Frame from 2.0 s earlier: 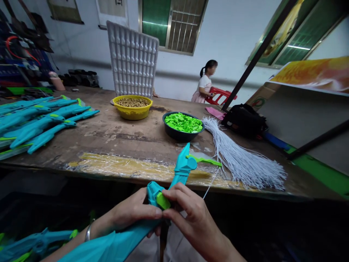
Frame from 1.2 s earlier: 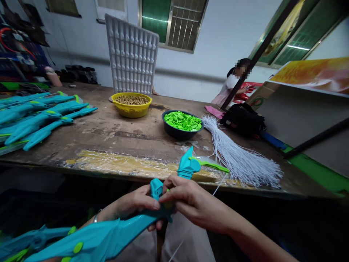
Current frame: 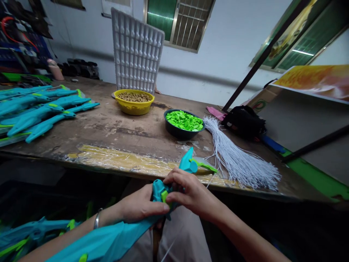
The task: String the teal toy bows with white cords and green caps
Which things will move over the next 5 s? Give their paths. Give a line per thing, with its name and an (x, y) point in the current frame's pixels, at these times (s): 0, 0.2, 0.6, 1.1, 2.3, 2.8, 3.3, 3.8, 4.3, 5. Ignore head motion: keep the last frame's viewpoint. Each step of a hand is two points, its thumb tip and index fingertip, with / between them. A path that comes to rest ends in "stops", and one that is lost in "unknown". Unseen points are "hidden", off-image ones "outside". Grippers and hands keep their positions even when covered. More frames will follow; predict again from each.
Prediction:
teal toy bow: (150, 215) (153, 215) (152, 209) (151, 206) (170, 201) (176, 213) (170, 205) (158, 235) (149, 261) outside
green plastic cap: (164, 196) (167, 200) (162, 194) (162, 193) (171, 215) (176, 230) (168, 219) (175, 222) (171, 244) (173, 245)
left hand: (173, 209)/(171, 201) (172, 214)/(169, 204) (171, 208)/(164, 199) (168, 199)/(160, 200) (183, 219)/(179, 197) unknown
right hand: (167, 199)/(164, 188) (166, 204)/(162, 190) (166, 195)/(165, 193) (165, 204)/(162, 194) (175, 223)/(175, 190) (174, 247)/(175, 207) (173, 229)/(179, 196) (170, 208)/(159, 198) (172, 242)/(164, 236) (180, 254)/(172, 243)

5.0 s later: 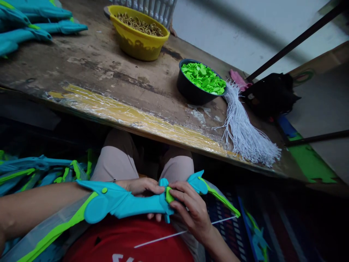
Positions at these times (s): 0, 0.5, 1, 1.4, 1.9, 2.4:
teal toy bow: (146, 205) (147, 204) (146, 212) (148, 213) (154, 203) (173, 203)
green plastic cap: (169, 194) (169, 195) (170, 202) (167, 206) (174, 203) (197, 206)
left hand: (165, 187)/(167, 211) (167, 188)/(166, 211) (172, 203)/(168, 216) (168, 215)/(160, 214) (159, 205)/(159, 218) (148, 200)/(146, 202)
right hand: (174, 201)/(169, 193) (173, 204)/(168, 195) (173, 211)/(168, 204) (162, 222)/(168, 206) (173, 205)/(178, 201) (206, 224)/(193, 210)

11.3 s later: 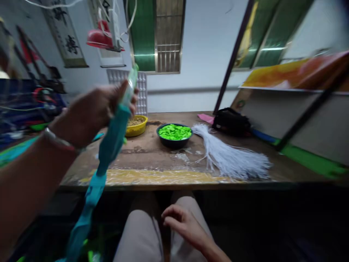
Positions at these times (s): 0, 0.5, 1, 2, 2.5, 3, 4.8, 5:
teal toy bow: (132, 237) (154, 238) (158, 236) (158, 236) (196, 241) (214, 246) hidden (133, 260)
white cord: hidden hidden hidden (222, 232) (227, 236) (221, 234) (172, 223) (159, 212)
right hand: (169, 217)/(166, 215) (203, 164)/(206, 162) (204, 165)/(208, 163) (222, 201)/(218, 201) (224, 207)/(223, 213) (225, 203)/(220, 206) unknown

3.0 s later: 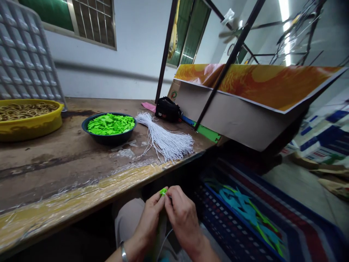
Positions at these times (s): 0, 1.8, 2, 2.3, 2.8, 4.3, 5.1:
teal toy bow: (162, 251) hidden outside outside outside outside outside
white cord: (168, 234) (114, 255) (89, 258) outside outside hidden hidden

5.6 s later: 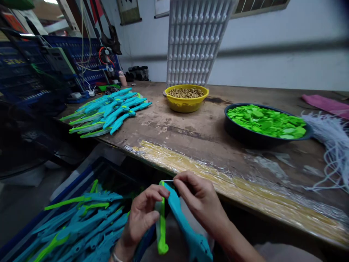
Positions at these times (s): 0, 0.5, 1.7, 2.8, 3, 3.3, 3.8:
teal toy bow: (191, 237) (192, 246) (173, 239) (176, 231) (176, 230) (175, 228) (175, 225)
white cord: (170, 180) hidden hidden (169, 176) (161, 181) (152, 186) (152, 184)
left hand: (158, 213)/(161, 202) (154, 208)/(147, 191) (123, 176)/(135, 171) (155, 182)/(164, 192) (145, 186)/(157, 197) (143, 189)/(156, 188) (144, 188)/(156, 188)
right hand: (176, 181)/(173, 188) (177, 190)/(174, 189) (158, 203)/(152, 216) (172, 171)/(173, 179) (163, 176)/(163, 186) (155, 182)/(157, 191) (156, 180)/(157, 189)

